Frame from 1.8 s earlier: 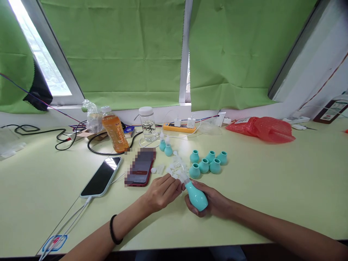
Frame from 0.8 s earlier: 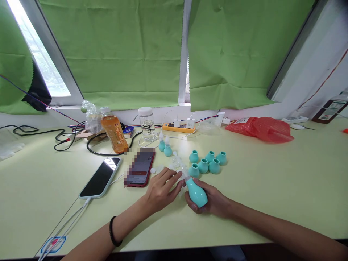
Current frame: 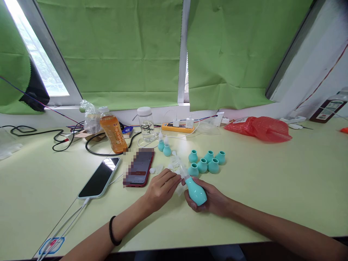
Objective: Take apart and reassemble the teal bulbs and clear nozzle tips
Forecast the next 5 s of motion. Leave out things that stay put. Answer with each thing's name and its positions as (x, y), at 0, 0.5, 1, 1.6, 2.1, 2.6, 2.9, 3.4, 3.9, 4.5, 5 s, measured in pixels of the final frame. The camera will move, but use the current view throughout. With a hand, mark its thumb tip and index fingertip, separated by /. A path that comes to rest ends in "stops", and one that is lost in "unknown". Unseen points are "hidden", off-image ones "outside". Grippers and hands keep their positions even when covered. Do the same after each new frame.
teal rubber bulb: (196, 193) (196, 194) (196, 188) (199, 191) (192, 204) (200, 198) (206, 138) (201, 149) hidden hidden (202, 149)
teal rubber bulb: (167, 151) (167, 151) (167, 151) (167, 151) (167, 151) (167, 151) (167, 151) (167, 151) (167, 151) (170, 136) (188, 193)
clear plastic nozzle body: (184, 173) (183, 174) (187, 169) (187, 175) (179, 196) (170, 183) hidden hidden hidden hidden hidden
left hand: (178, 182)/(183, 180) (179, 182)/(181, 182) (175, 178)/(176, 181) (172, 175)/(176, 174) (188, 192)/(174, 201) (182, 183)/(172, 192) (183, 190)/(180, 183) (182, 187)/(186, 175) (181, 189)/(186, 176) (178, 186)/(181, 179) (186, 199)/(174, 201)
right hand: (192, 176)/(184, 185) (190, 177)/(180, 184) (195, 171)/(186, 180) (192, 177)/(192, 191) (184, 208)/(183, 206) (194, 206)/(191, 198) (205, 139)/(203, 136) (201, 147)/(199, 144) (171, 150)/(165, 140) (172, 141)/(169, 128) (192, 205)/(191, 208)

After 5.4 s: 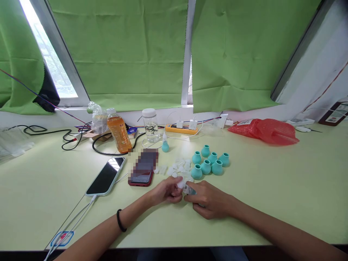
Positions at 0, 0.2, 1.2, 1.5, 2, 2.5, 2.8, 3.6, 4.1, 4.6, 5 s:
teal rubber bulb: (192, 191) (196, 196) (199, 202) (199, 200) (200, 200) (200, 192) (198, 195) (192, 203) (196, 163) (188, 151) (188, 150)
clear plastic nozzle body: (186, 188) (187, 187) (191, 183) (190, 180) (190, 181) (193, 174) (189, 179) (178, 196) (179, 189) hidden hidden
translucent nozzle tip: (181, 183) (175, 174) hidden hidden hidden hidden hidden hidden hidden hidden hidden
left hand: (182, 176)/(172, 190) (182, 176)/(176, 180) (186, 186)/(191, 180) (183, 183)/(188, 181) (183, 186)/(188, 182) (176, 166)/(178, 171) (179, 173)/(179, 174) (188, 183)/(175, 197) (189, 196)/(183, 188) (187, 192)/(187, 182) (184, 186)/(186, 181)
right hand: (195, 201)/(190, 204) (196, 199)/(183, 192) (189, 192)/(183, 186) (190, 191)/(185, 184) (190, 193)/(184, 184) (193, 184)/(193, 181) (191, 193)/(190, 186) (183, 203)/(188, 215) (193, 166)/(189, 161) (186, 151)/(184, 146) (164, 160)/(161, 144)

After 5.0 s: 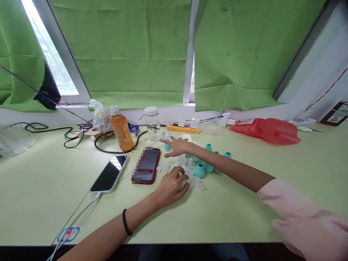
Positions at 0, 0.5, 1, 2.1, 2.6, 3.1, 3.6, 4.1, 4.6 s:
teal rubber bulb: (167, 146) (180, 137) (197, 192) (200, 202) (206, 196) (205, 193) (201, 189) (204, 191) (207, 187)
clear plastic nozzle body: (167, 137) (181, 124) (188, 191) (189, 195) (195, 185) (195, 182) (193, 179) (194, 179) (197, 175)
left hand: (188, 184)/(190, 180) (181, 174)/(184, 174) (189, 177)/(179, 194) (186, 177)/(184, 170) (188, 187)/(195, 177) (189, 182)/(194, 183) (185, 180)/(190, 180) (186, 180)/(189, 181) (184, 172)/(185, 174)
right hand: (167, 159)/(164, 142) (173, 146)/(175, 133) (199, 203)/(195, 203) (200, 210)/(194, 209) (204, 198)/(198, 197) (202, 193)/(197, 191) (201, 192)/(197, 190) (202, 192)/(196, 189) (204, 187)/(200, 184)

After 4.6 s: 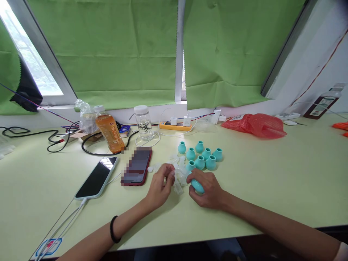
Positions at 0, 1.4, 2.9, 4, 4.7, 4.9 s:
teal rubber bulb: (197, 186) (189, 209) (207, 188) (215, 176) (221, 176) (221, 176)
clear plastic nozzle body: (187, 174) (180, 204) hidden hidden hidden hidden
left hand: (174, 172)/(174, 174) (185, 185)/(177, 207) (185, 176)/(181, 173) (185, 175)/(180, 169) (184, 175)/(179, 172) (183, 175)/(178, 173)
right hand: (193, 185)/(189, 183) (189, 217)/(185, 221) (206, 198)/(203, 192) (213, 184)/(213, 176) (215, 179)/(220, 166) (216, 179)/(219, 165)

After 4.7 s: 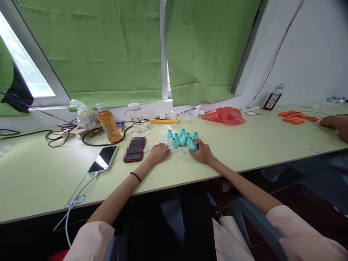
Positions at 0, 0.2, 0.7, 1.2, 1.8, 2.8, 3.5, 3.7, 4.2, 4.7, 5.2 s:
teal rubber bulb: (193, 146) (193, 146) (197, 144) (205, 133) (204, 137) stops
clear plastic nozzle: hidden hidden hidden (161, 140) (158, 150) (163, 148) (165, 147) (165, 147) (166, 148) (170, 146) (170, 144)
left hand: (170, 149)/(166, 149) (169, 149)/(166, 150) (170, 152)/(166, 151) (163, 141)/(163, 141) (158, 157)/(159, 154) (164, 151)/(164, 150) (165, 149)/(167, 147) (165, 150)/(168, 147) (164, 151)/(168, 147) (166, 147)/(168, 144) (168, 146)/(167, 141)
right hand: (190, 149)/(193, 140) (191, 149)/(192, 140) (193, 145)/(197, 141) (201, 133)/(206, 129) (198, 131)/(199, 126) (168, 151)/(168, 148) (167, 148)/(164, 144) (169, 149)/(163, 145) (168, 151)/(165, 146) (168, 149)/(169, 148) (168, 147)/(169, 149)

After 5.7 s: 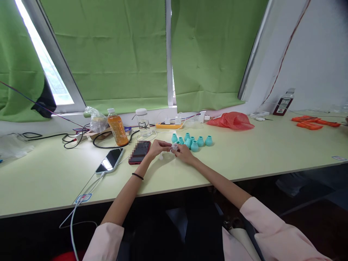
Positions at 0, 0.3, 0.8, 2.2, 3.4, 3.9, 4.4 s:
clear plastic nozzle: (174, 147) (174, 148) (174, 148) (169, 142) (168, 143) (171, 147) (169, 147)
left hand: (171, 149)/(172, 145) (172, 148)/(172, 145) (172, 149)/(173, 146) (170, 143)/(170, 140) (170, 145)/(171, 139) (174, 151)/(172, 153) (171, 151)/(169, 147)
right hand: (172, 150)/(174, 152) (172, 151)/(174, 152) (173, 150)/(174, 152) (179, 143)/(181, 137) (174, 147)/(175, 144) (176, 149)/(175, 145) (176, 150)/(174, 146)

